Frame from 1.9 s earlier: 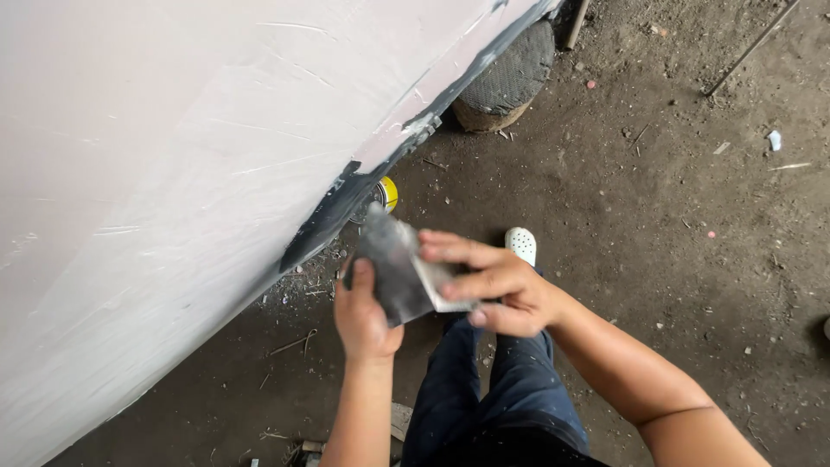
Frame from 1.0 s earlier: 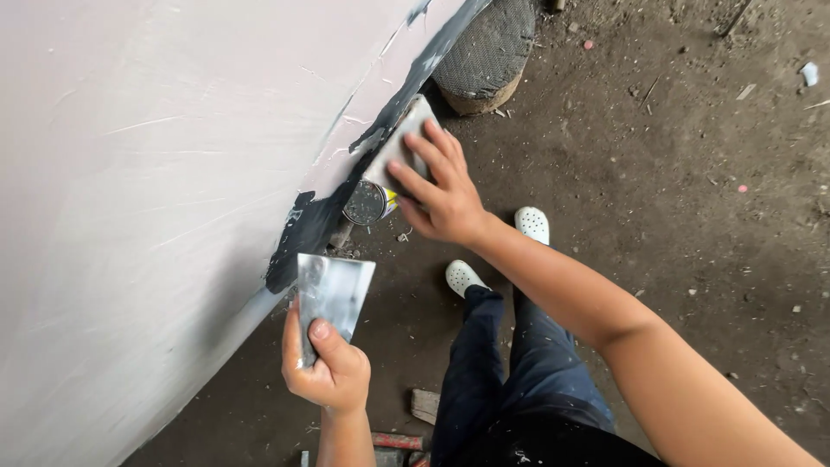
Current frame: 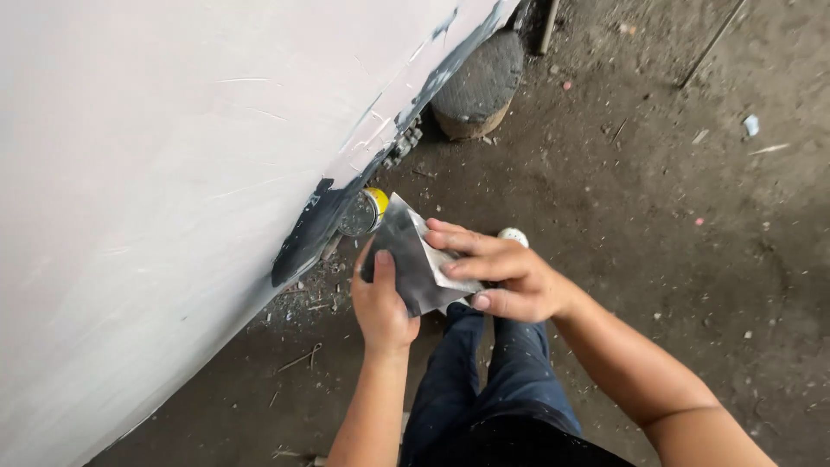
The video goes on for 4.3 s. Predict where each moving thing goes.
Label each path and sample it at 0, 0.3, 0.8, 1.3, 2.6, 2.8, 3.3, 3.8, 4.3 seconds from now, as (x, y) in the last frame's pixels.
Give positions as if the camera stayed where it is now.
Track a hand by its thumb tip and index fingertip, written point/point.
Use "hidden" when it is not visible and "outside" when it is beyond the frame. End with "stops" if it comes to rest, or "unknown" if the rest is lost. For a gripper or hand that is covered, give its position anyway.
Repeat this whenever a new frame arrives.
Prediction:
wide metal putty scraper: (401, 259) (387, 249) (462, 274) (386, 264) (454, 293) (469, 323) (421, 255) (437, 213) (402, 232)
squarish metal putty scraper: (444, 263) (484, 254) (509, 266) (497, 274) (491, 242) (531, 223) (526, 220) (457, 171) (463, 223)
left hand: (376, 252)/(385, 230) (347, 250)/(349, 216) (426, 268)/(426, 245) (348, 278)/(349, 244) (442, 248)/(469, 250) (471, 285)/(484, 294) (377, 246)/(403, 229) (421, 226)/(423, 208) (388, 241)/(390, 211)
right hand: (482, 297)/(450, 269) (494, 290)/(468, 264) (563, 293)/(513, 239) (522, 301)/(502, 264) (503, 274)/(498, 250) (566, 218)/(564, 190) (562, 229)/(567, 221) (524, 183)/(502, 161) (519, 187)/(456, 180)

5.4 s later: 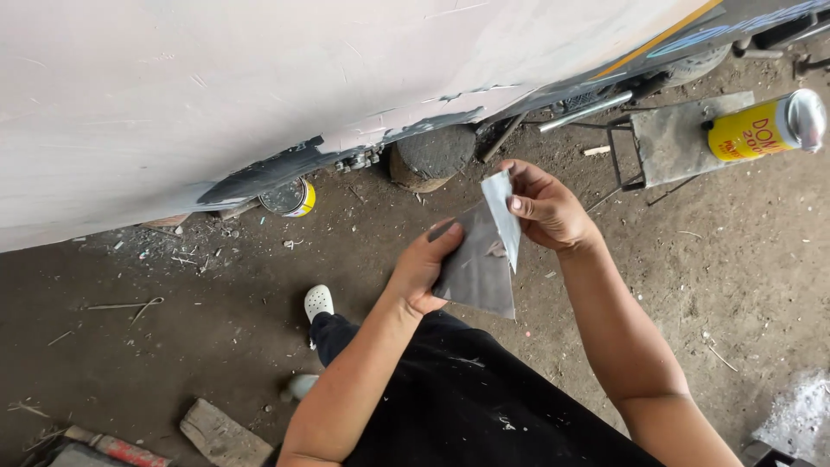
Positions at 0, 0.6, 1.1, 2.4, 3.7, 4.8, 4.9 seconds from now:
wide metal putty scraper: (476, 266) (430, 227) (428, 209) (446, 199) (386, 244) stops
squarish metal putty scraper: (503, 218) (483, 201) (450, 254) (507, 240) (512, 125) (495, 159) (487, 169)
left hand: (454, 225)/(468, 223) (407, 221)/(405, 208) (408, 217)/(407, 193) (436, 207)/(435, 190) (371, 247)/(358, 231) (371, 253)/(364, 240) (368, 252)/(361, 238)
right hand: (513, 199)/(499, 170) (503, 218)/(503, 204) (476, 289)/(444, 271) (506, 283)/(503, 251) (482, 165)/(495, 130) (465, 196)/(477, 158) (464, 205)/(473, 170)

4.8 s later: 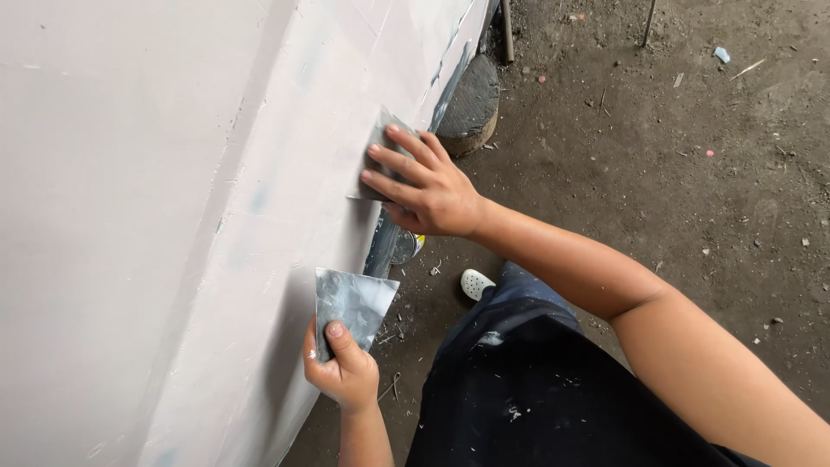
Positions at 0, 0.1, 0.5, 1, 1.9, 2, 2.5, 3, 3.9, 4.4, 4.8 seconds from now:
wide metal putty scraper: (351, 305) (347, 306) (343, 311) (350, 281) (366, 311) (370, 316) (384, 317) (394, 322) (390, 286) (333, 300) (347, 306)
squarish metal putty scraper: (386, 158) (391, 167) (376, 167) (402, 293) (400, 178) (399, 166) (379, 161) (413, 141) (418, 255) (428, 162) (409, 151)
left hand: (332, 322)/(328, 308) (328, 324)/(324, 309) (320, 328)/(319, 312) (339, 291)/(346, 279) (356, 324)/(350, 308) (362, 328)/(355, 313) (374, 325)/(369, 311) (383, 329)/(380, 313) (370, 289)/(365, 269) (316, 316)/(308, 297) (330, 319)/(325, 300)
right hand: (390, 206)/(364, 177) (400, 210)/(374, 183) (381, 216)/(353, 186) (435, 332)/(398, 309) (413, 172)/(404, 163) (409, 159)/(401, 148) (386, 163)/(377, 144) (415, 135)/(410, 129) (433, 297)/(406, 276) (437, 156)/(434, 149) (412, 145)/(406, 140)

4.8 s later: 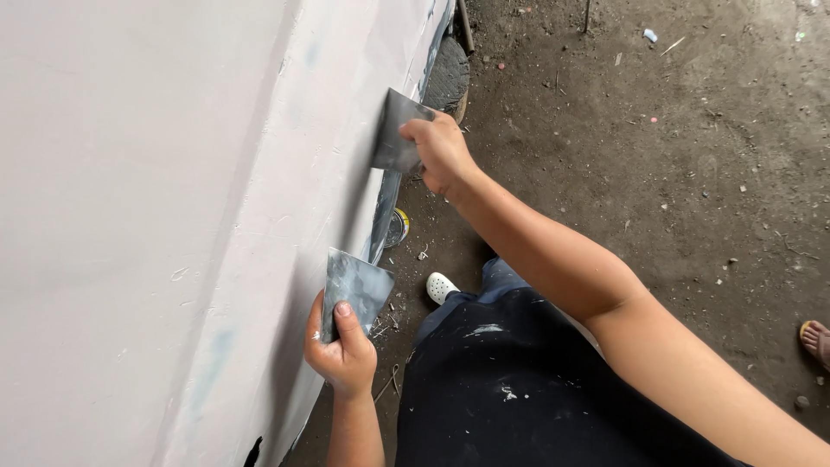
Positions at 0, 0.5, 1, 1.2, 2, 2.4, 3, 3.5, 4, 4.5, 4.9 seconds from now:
wide metal putty scraper: (355, 288) (353, 285) (357, 291) (358, 292) (355, 269) (361, 276) (352, 320) (369, 279) (474, 263) (591, 407) outside
squarish metal putty scraper: (401, 132) (396, 154) (376, 136) (379, 131) (393, 251) (406, 276) (365, 169) (375, 223) (498, 314) outside outside
left hand: (341, 302)/(334, 285) (340, 298)/(332, 282) (342, 303)/(337, 288) (343, 306)/(336, 290) (332, 281)/(333, 275) (345, 287)/(342, 275) (340, 329)/(334, 315) (352, 284)/(351, 271) (448, 257)/(453, 234) (583, 383)/(595, 382) outside
right hand: (403, 126)/(397, 122) (410, 171)/(388, 135) (387, 169)/(359, 156) (383, 159)/(353, 152) (435, 272)/(391, 256) (428, 304)/(389, 302) (374, 191)/(372, 157) (401, 252)/(357, 210) (521, 361)/(498, 321) outside outside

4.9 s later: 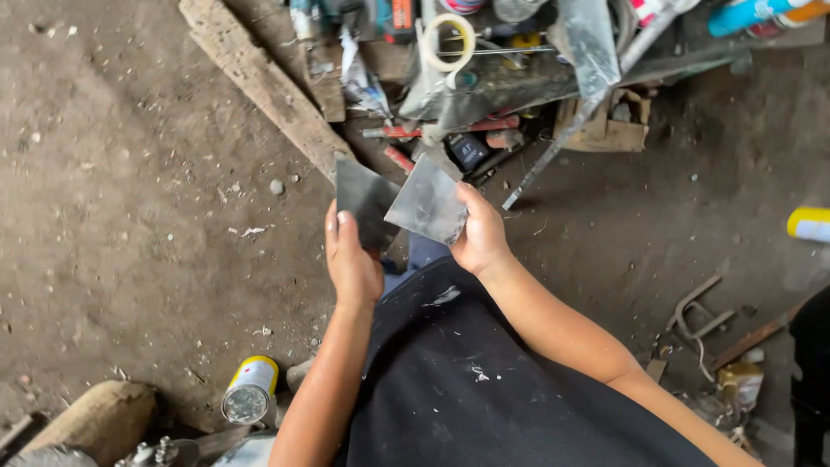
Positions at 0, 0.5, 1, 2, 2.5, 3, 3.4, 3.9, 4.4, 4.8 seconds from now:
wide metal putty scraper: (364, 201) (512, 89) outside (236, 242) (257, 388) outside outside outside outside outside
squarish metal putty scraper: (428, 201) (520, 112) outside (262, 238) (271, 372) (234, 452) (269, 466) outside outside outside
long galvanized metal strip: (590, 36) (590, 36) (590, 7) outside (121, 101) (30, 366) (126, 391) (188, 401) outside outside
left hand: (342, 214)/(344, 193) (489, 124)/(470, 105) (462, 3)/outside (251, 255)/(231, 265) (278, 379)/(266, 388) (253, 441)/(253, 443) outside/(310, 466) outside outside outside
right hand: (458, 187)/(446, 181) (536, 147)/(540, 135) (595, 79)/(583, 80) outside (80, 54)/(74, 79) (64, 360)/(38, 364) (117, 391)/(117, 393) (171, 382)/(176, 389) outside outside

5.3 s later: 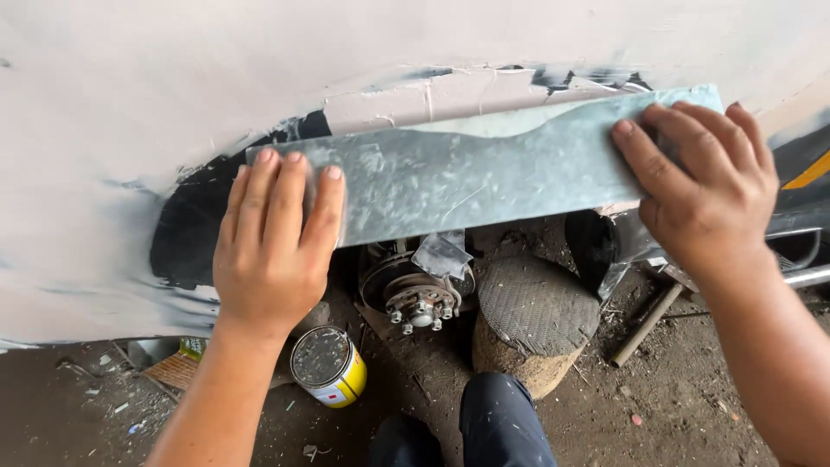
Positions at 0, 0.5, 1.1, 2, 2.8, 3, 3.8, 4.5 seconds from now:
long galvanized metal strip: (490, 167) (474, 250) (507, 183) (487, 125) (503, 161) (502, 185) (485, 237) (521, 164)
left hand: (327, 196)/(332, 167) (343, 248)/(332, 234) (337, 203)/(344, 177) (329, 141)/(346, 107) (349, 181)/(366, 141) (356, 204)/(373, 168) (394, 234)/(408, 197) (426, 157)/(441, 123)
right hand: (630, 141)/(620, 121) (643, 219)/(616, 204) (634, 184)/(620, 163) (655, 133)/(635, 103) (634, 156)/(631, 123) (620, 169)/(621, 145) (616, 248)/(620, 227) (637, 208)/(644, 173)

